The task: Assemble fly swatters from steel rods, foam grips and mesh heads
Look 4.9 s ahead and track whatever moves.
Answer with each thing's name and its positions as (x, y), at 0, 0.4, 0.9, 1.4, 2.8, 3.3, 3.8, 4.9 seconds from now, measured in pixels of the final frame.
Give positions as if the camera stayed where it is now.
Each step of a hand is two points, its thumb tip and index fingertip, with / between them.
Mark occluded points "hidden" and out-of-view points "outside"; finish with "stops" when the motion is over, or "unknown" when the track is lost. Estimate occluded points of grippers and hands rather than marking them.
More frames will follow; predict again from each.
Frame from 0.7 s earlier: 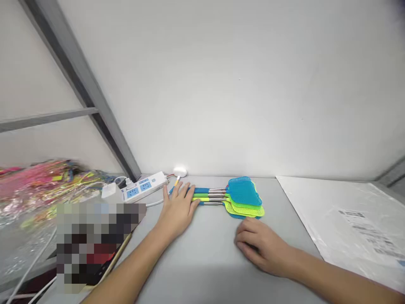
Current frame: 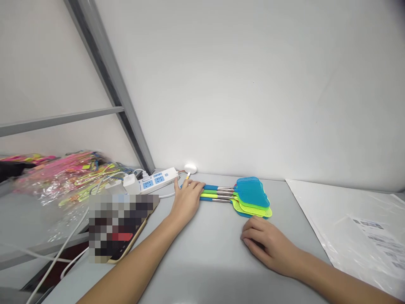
blue mesh swatter head: (252, 192) (257, 186) (331, 214) (265, 186) (216, 240) (215, 248) (214, 244) (173, 232)
steel rod: (225, 189) (230, 188) (278, 225) (274, 233) (262, 259) (265, 272) (263, 265) (249, 260)
blue foam grip: (209, 187) (213, 188) (248, 232) (287, 281) (299, 279) (308, 295) (307, 285) hidden
left hand: (202, 189)/(207, 187) (204, 188)/(209, 187) (240, 238)/(238, 236) (232, 227)/(234, 226) (212, 227)/(217, 231) (210, 241)/(212, 244) (209, 239)/(209, 239) (207, 267)/(200, 231)
right hand: (248, 241)/(244, 245) (248, 242)/(241, 244) (276, 226)/(261, 214) (268, 220)/(266, 239) (247, 244)/(246, 267) (244, 268)/(255, 271) (243, 254)/(249, 274) (244, 267)/(254, 273)

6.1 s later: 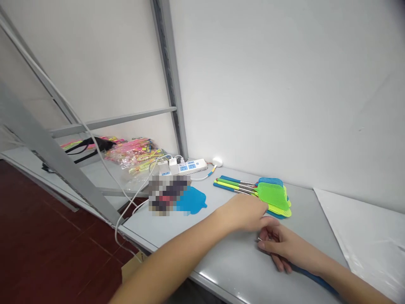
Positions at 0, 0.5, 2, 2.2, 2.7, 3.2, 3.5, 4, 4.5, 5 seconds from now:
steel rod: (261, 241) (279, 241) hidden hidden hidden (245, 235) (225, 188) (228, 199) (237, 206) (237, 204)
blue foam grip: (311, 276) (306, 254) (273, 223) (272, 223) (267, 223) (268, 243) (286, 234) (231, 208) (240, 212) (236, 210)
left hand: (278, 225)/(260, 221) (266, 239)/(258, 236) (260, 217)/(262, 221) (258, 221)/(259, 226) (253, 222)/(254, 222) (238, 236)/(232, 239) (216, 188)/(214, 197) (229, 201)/(226, 203) (234, 213)/(233, 210) (231, 211)/(232, 208)
right hand: (256, 241)/(262, 245) (266, 242)/(266, 241) (269, 227)/(277, 237) (269, 226)/(279, 239) (267, 230)/(274, 242) (268, 247)/(279, 255) (287, 240)/(288, 237) (236, 215)/(233, 207) (244, 217)/(244, 211) (244, 217)/(244, 212)

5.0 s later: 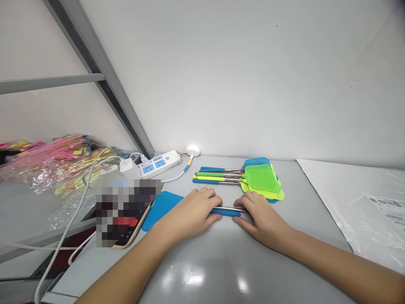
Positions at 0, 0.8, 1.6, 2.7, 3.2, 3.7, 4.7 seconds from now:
steel rod: (227, 209) (226, 209) (213, 214) (221, 213) stops
green mesh swatter head: (261, 178) (261, 178) (267, 175) (378, 247) (388, 261) (376, 293) (362, 237)
steel rod: (233, 175) (233, 175) (232, 177) hidden (286, 292) (281, 286) (272, 275)
green foam grip: (210, 174) (210, 174) (212, 176) (269, 247) (271, 293) (274, 246) (261, 285)
left hand: (221, 216)/(221, 211) (223, 223)/(222, 213) (239, 225)/(230, 219) (269, 263)/(252, 259) outside (259, 247)/(257, 245) (275, 291)/outside
right hand: (237, 217)/(235, 211) (245, 204)/(242, 199) (225, 177)/(228, 179) (291, 254)/(304, 274) (301, 286)/outside (284, 261)/(294, 278) (292, 273)/(290, 288)

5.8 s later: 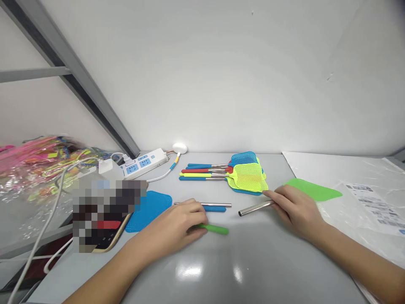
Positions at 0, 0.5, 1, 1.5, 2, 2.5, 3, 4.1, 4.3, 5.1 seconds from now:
green mesh swatter head: (311, 190) (306, 189) (309, 190) (313, 193) (318, 186) (330, 194) (300, 184) (283, 224) (308, 303) (235, 299)
steel rod: (261, 206) (257, 208) (253, 208) (253, 209) (256, 215) (262, 223) (243, 207) (164, 289) outside hidden
green foam grip: (213, 228) (213, 217) (212, 215) (210, 216) (221, 218) (208, 218) stops
left hand: (205, 231)/(208, 232) (205, 219)/(205, 221) (207, 222)/(211, 209) (206, 228)/(205, 206) (217, 230)/(217, 228) (252, 240)/(248, 237) (220, 223)/(225, 219) (229, 251)/(224, 256) outside outside
right hand: (274, 200)/(266, 195) (272, 202)/(260, 194) (267, 204)/(258, 196) (269, 206)/(260, 202) (278, 206)/(261, 204) (278, 211)/(261, 210) (308, 187)/(292, 173) (302, 254)/(306, 185) outside/(273, 233) outside/(237, 279)

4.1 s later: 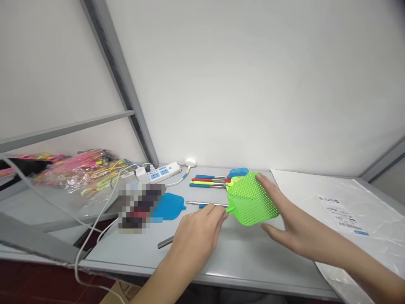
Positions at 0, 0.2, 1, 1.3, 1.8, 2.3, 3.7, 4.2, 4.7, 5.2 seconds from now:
green mesh swatter head: (253, 199) (259, 227) (229, 226) (193, 225) (173, 211) (173, 209) (166, 206) stops
steel rod: (190, 230) (184, 259) (157, 292) (162, 287) (169, 281) (153, 257) (212, 190) (205, 199) (207, 201) (209, 199)
left hand: (224, 215)/(222, 222) (223, 246)/(221, 254) (153, 235)/(163, 261) (179, 233)/(182, 239) (165, 227)/(168, 233) (129, 231)/(130, 231) (181, 165)/(184, 167) (193, 183)/(196, 185) (196, 187)/(198, 191) (209, 175)/(209, 178)
right hand: (265, 218)/(260, 177) (260, 237)/(247, 203) (228, 231)/(228, 223) (181, 215)/(176, 198) (168, 230)/(166, 197) (168, 225)/(171, 200) (218, 191)/(216, 191) (214, 196)/(211, 197) (219, 195)/(217, 199) (232, 182)/(229, 184)

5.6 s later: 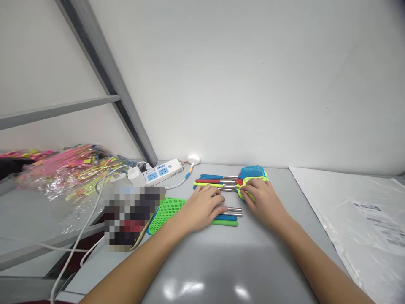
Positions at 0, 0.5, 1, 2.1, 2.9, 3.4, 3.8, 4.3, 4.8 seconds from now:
steel rod: (232, 209) (233, 208) (233, 208) (221, 205) stops
yellow mesh head with steel rod: (253, 186) (253, 186) (253, 186) (253, 186) (280, 189) (293, 211) (296, 220) (333, 244) (393, 212)
yellow foam grip: (208, 185) (208, 185) (208, 185) (214, 185) (224, 186) (230, 197) (235, 199) (248, 240) (223, 247)
left hand: (227, 210)/(228, 209) (230, 230)/(234, 210) (229, 225)/(229, 210) (210, 190)/(212, 186) (213, 188)/(219, 187) (229, 201)/(226, 197) (231, 204)/(230, 199) (244, 260)/(235, 250) (225, 267)/(226, 264)
right hand: (243, 190)/(240, 193) (251, 211)/(244, 216) (247, 213)/(247, 218) (243, 205)/(244, 213) (255, 189)/(255, 194) (240, 201)/(242, 208) (240, 207)/(244, 216) (263, 251)/(264, 265) (317, 212)/(317, 212)

